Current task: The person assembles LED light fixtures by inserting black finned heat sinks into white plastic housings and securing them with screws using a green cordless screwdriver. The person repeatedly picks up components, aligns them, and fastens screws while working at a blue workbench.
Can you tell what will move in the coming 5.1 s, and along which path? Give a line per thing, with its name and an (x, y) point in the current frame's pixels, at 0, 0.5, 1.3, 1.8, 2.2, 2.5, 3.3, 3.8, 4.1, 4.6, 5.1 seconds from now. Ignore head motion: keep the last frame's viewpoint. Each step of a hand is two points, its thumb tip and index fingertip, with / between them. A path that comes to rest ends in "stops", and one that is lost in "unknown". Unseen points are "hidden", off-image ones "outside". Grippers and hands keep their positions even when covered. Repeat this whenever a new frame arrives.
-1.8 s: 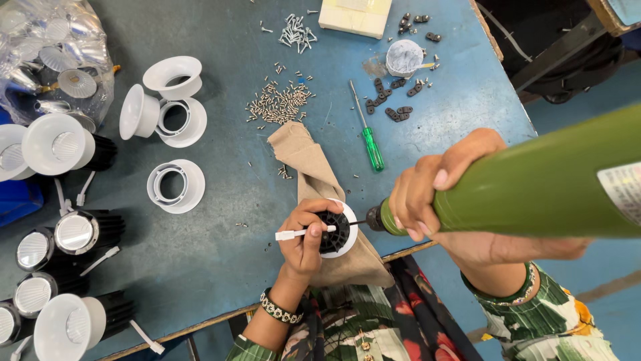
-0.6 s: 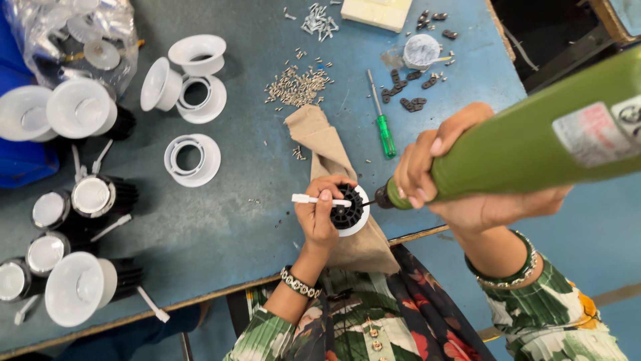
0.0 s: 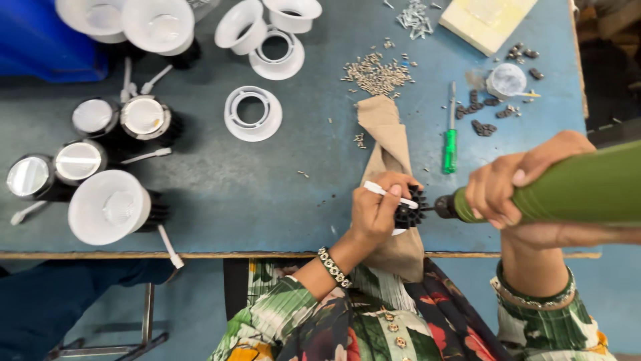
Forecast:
green electric screwdriver: (561, 191) outside hidden hidden hidden outside (604, 209) (446, 217) (399, 288) (400, 226) outside
assembled white and black light fixture: (404, 209) (389, 210) (388, 202) (369, 203) (371, 218) (370, 219) (355, 218) hidden hidden hidden (370, 206)
left hand: (397, 184)/(408, 186) (386, 178)/(393, 187) (406, 212)/(379, 167) (384, 217)/(358, 163) (375, 238)/(381, 189) (370, 242)/(377, 191) (352, 238)/(351, 188) (371, 251)/(360, 201) (370, 242)/(366, 203) (367, 241)/(360, 202) (382, 227)/(367, 176)
right hand: (637, 220)/(520, 177) (613, 203)/(475, 149) outside/(528, 166) outside/(580, 188) outside/(525, 191) outside/(494, 189) (566, 258)/(449, 177) (465, 296)/(416, 191) (467, 350)/(391, 242) (452, 299)/(385, 215) (585, 204)/(452, 130)

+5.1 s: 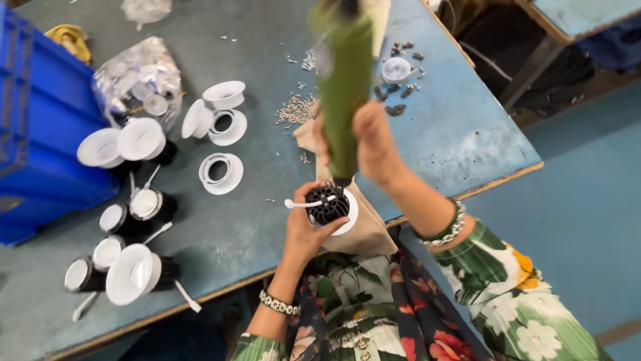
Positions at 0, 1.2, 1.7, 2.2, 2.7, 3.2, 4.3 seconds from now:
green electric screwdriver: (344, 85) hidden (370, 97) stops
assembled white and black light fixture: (330, 207) (291, 226) (273, 212) (168, 75) (215, 49) (211, 57) (206, 59)
left hand: (348, 221)/(319, 183) (298, 260)/(238, 207) (277, 233)/(255, 190) (169, 77)/(153, 68) (232, 58)/(197, 46) (206, 71)/(189, 58) (188, 99)/(190, 99)
right hand: (375, 118)/(317, 117) (302, 251)/(291, 190) (293, 234)/(290, 169) (325, 208)/(321, 186) (342, 217)/(341, 208) (338, 214)/(336, 210) (341, 219)/(339, 216)

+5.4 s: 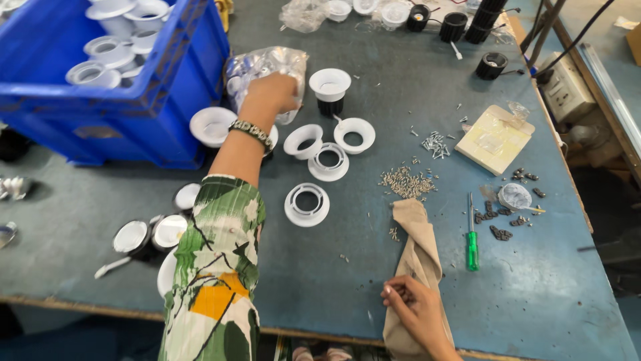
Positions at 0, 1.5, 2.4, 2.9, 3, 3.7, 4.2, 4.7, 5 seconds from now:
assembled white and black light fixture: (165, 276) (165, 276) (194, 273) (303, 158) (295, 135) (290, 111) (286, 117) stops
white plastic housing: (303, 141) (423, 285) (420, 299) stops
black finned heat sink with lead: (233, 204) (233, 204) (233, 204) (233, 204) (233, 204) (233, 204) (238, 204) (430, 299) (446, 290)
clear plastic bag of reflectors: (264, 78) (261, 105) stops
left hand: (292, 107)/(295, 96) (363, 297)/(367, 283) (228, 282)/(159, 268) (307, 162)/(297, 153) (316, 135)/(290, 126) (327, 139)/(300, 126) (247, 217)/(235, 181) (419, 298)/(420, 267) (428, 291)/(431, 271)
right hand: (390, 288)/(387, 285) (423, 314)/(423, 256) (440, 309)/(454, 285) (396, 318)/(395, 309) (385, 332)/(389, 325) (385, 333)/(389, 327) (385, 336)/(389, 329) (421, 351)/(463, 294) (437, 319)/(476, 267)

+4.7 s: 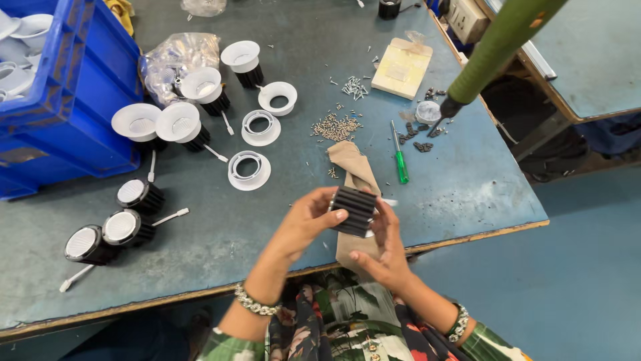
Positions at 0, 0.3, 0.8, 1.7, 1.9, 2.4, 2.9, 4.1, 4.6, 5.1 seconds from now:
green electric screwdriver: (496, 48) (496, 48) (496, 48) (496, 48) (496, 48) (496, 48) (486, 99) (449, 152) (440, 151) (408, 152)
black finned heat sink with lead: (354, 211) (372, 204) (365, 210) (361, 208) stops
left hand: (345, 212)/(346, 190) (357, 209)/(362, 196) (363, 244)/(341, 192) (355, 235)/(337, 192) (355, 235)/(337, 193) (333, 203)/(326, 181) (322, 171)/(324, 167) (338, 211)/(322, 188) stops
right hand: (353, 253)/(378, 198) (367, 229)/(392, 179) (362, 229)/(374, 183) (360, 230)/(369, 183) (359, 230)/(369, 183) (384, 238)/(405, 192) (533, 72)/(498, 53) (536, 150)/(466, 145) (527, 145)/(458, 116) (480, 166)/(407, 137)

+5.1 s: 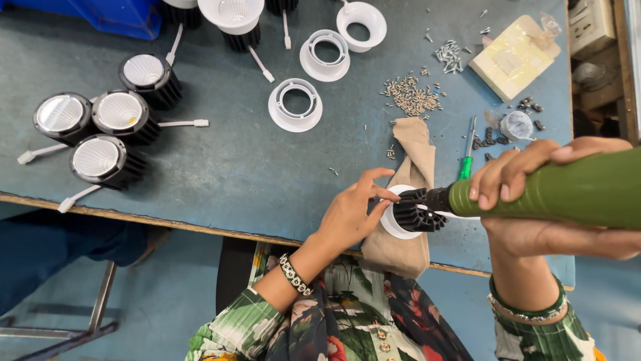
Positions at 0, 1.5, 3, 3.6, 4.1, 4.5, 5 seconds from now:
green electric screwdriver: (561, 191) (544, 174) (562, 154) (549, 149) (551, 143) (549, 150) (552, 150)
white plastic housing: (399, 215) hidden (403, 230) stops
left hand: (388, 203)/(388, 173) (425, 231)/(427, 182) stops
right hand: outside/(552, 166) (631, 220)/(528, 155) (632, 205)/(532, 154) (601, 204)/(504, 152) (608, 193)/(510, 147) (613, 198)/(514, 151) (613, 199)/(516, 151)

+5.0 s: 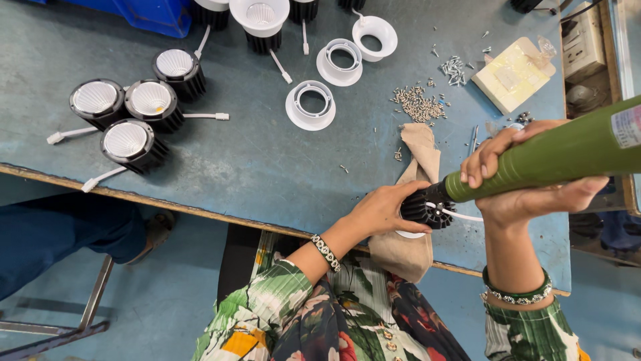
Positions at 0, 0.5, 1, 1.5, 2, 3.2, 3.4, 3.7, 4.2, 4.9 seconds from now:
green electric screwdriver: (551, 154) (547, 155) (586, 181) outside outside outside outside outside outside outside
white plastic housing: (410, 231) (410, 234) (407, 229) (408, 213) (408, 213) (408, 213) (408, 213) (408, 213) (408, 213) (419, 223)
left hand: (429, 233)/(430, 186) (429, 236)/(431, 189) (426, 232)/(430, 186) (397, 167)/(398, 154) (394, 154)/(393, 146) (427, 258)/(426, 236) (428, 259)/(429, 237) (429, 259)/(429, 238) (430, 258)/(436, 240) (444, 242)/(450, 219)
right hand: (607, 195)/(518, 154) (613, 193)/(517, 154) outside/(612, 150) outside outside outside outside outside outside outside

